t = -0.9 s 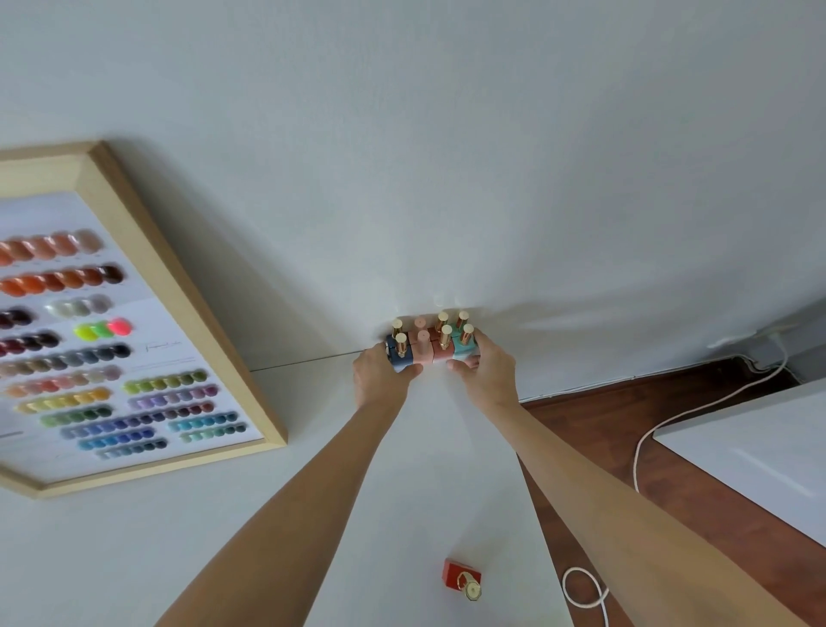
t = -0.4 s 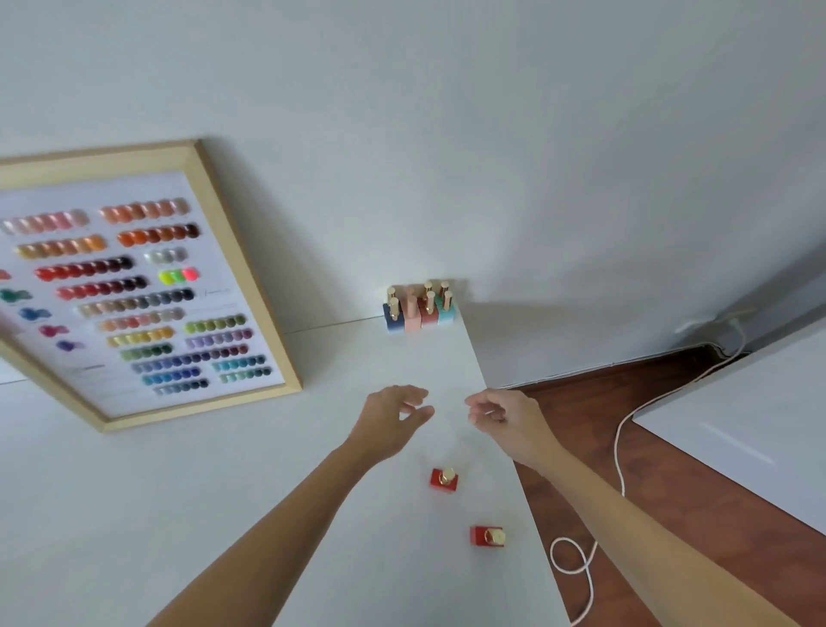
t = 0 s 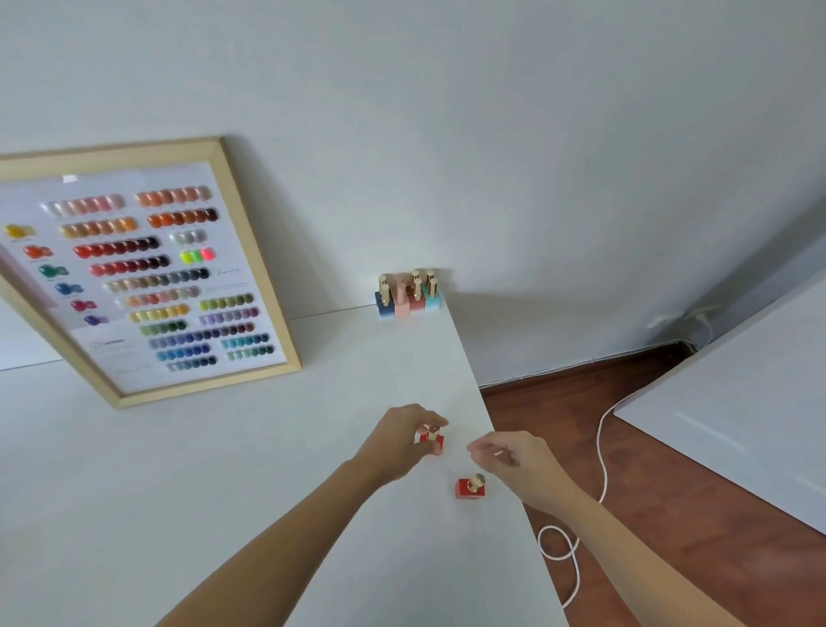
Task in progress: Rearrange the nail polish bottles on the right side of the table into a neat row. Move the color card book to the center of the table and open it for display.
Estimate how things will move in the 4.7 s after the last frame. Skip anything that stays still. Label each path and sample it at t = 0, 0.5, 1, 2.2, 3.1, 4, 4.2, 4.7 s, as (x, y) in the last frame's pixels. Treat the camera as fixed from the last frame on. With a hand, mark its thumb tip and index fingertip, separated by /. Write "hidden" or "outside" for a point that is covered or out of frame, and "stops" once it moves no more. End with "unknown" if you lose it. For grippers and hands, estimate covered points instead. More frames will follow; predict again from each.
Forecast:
red nail polish bottle with gold cap: (432, 441) (419, 429) (368, 351) (367, 323) (367, 298) stops
red nail polish bottle with gold cap: (471, 487) (462, 482) (412, 385) (375, 333) (370, 308) stops
left hand: (438, 439)/(445, 420) (411, 412)/(418, 400) (360, 335)/(363, 324) (376, 340)/(365, 317) (367, 312)/(367, 306) (286, 349)/(266, 328) (181, 385)/(157, 358) outside
right hand: (472, 451)/(466, 452) (472, 478)/(463, 470) (421, 377)/(420, 371) (410, 318)/(410, 306) (436, 305)/(430, 298) (368, 341)/(378, 341) (298, 369)/(311, 372) outside

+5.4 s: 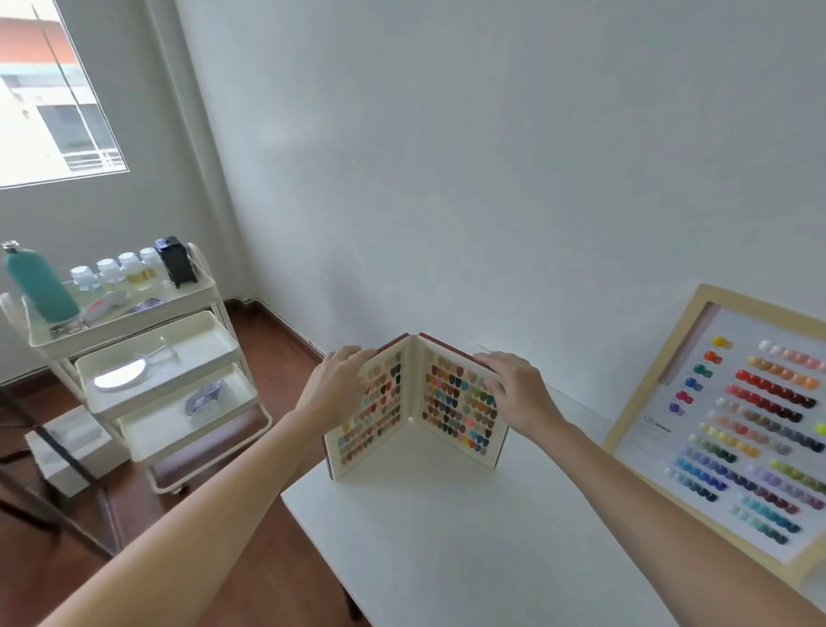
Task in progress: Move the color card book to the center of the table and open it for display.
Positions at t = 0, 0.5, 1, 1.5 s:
open color card book with maroon cover: (413, 394) (412, 397) (466, 376) (524, 352)
left hand: (366, 377)/(375, 348) (351, 375)/(373, 352) (403, 332)/(426, 319) (469, 304)/(492, 294)
right hand: (487, 379)/(475, 357) (500, 388)/(464, 354) (566, 366)/(521, 332) (611, 340)/(583, 310)

